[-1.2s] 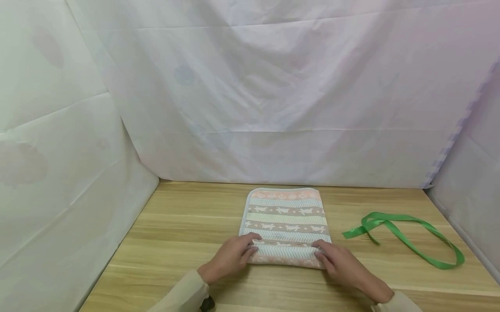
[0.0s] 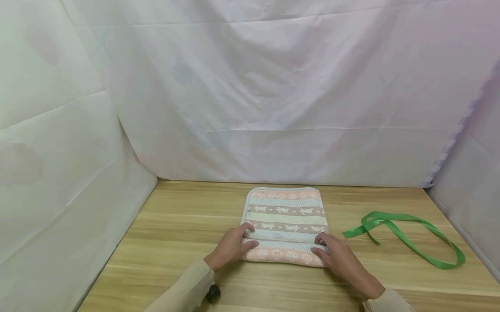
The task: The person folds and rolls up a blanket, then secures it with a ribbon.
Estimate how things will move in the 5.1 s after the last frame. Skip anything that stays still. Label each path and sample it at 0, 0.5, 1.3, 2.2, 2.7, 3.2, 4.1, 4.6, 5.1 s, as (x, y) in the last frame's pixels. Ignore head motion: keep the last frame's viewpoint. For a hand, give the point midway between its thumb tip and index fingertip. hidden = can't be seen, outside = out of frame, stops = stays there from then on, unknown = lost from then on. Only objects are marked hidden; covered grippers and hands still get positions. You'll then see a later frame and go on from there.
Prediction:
left hand: (257, 240) (257, 239) (259, 240) (262, 251) (258, 246) (259, 245) (259, 235) (257, 227) (256, 226)
right hand: (315, 249) (315, 249) (313, 249) (311, 259) (311, 253) (311, 251) (311, 240) (309, 233) (311, 232)

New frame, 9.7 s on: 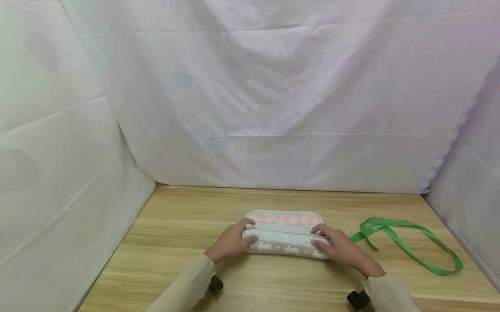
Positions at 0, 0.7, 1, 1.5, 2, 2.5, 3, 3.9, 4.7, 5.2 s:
left hand: (257, 233) (257, 232) (257, 232) (257, 232) (260, 230) (266, 239) (262, 237) (261, 240) (259, 229) (258, 228)
right hand: (313, 240) (313, 237) (313, 237) (312, 238) (312, 243) (306, 246) (309, 245) (307, 249) (307, 236) (307, 233)

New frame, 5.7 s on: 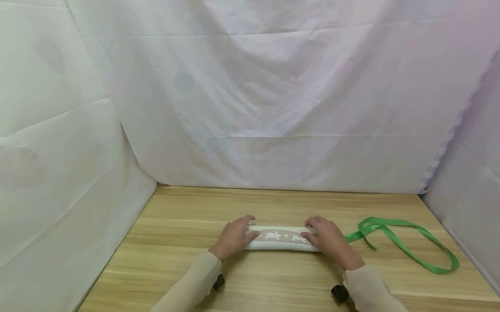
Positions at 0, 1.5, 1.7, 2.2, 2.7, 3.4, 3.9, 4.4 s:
striped pastel blanket: (282, 238) (282, 236) (282, 235) (283, 231) (285, 215) stops
left hand: (259, 228) (270, 234) (268, 232) (268, 227) (270, 213) (277, 214) stops
right hand: (305, 234) (300, 238) (303, 235) (303, 230) (306, 212) (303, 218) (304, 219) (320, 217)

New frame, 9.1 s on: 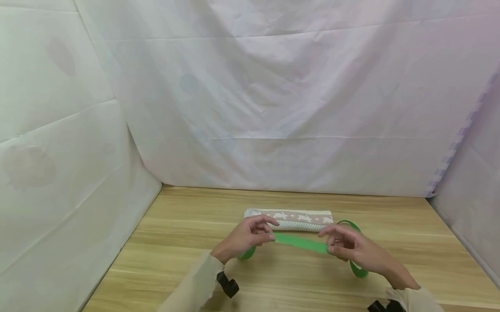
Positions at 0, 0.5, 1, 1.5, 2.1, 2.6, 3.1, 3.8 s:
green satin ribbon: (312, 246) (301, 242) (297, 236) (298, 243) (298, 247) stops
left hand: (277, 233) (248, 225) (233, 223) (227, 233) (216, 236) (203, 235) (198, 234) (199, 222)
right hand: (328, 244) (348, 248) (370, 246) (378, 245) (381, 247) (391, 249) (394, 250) (381, 240)

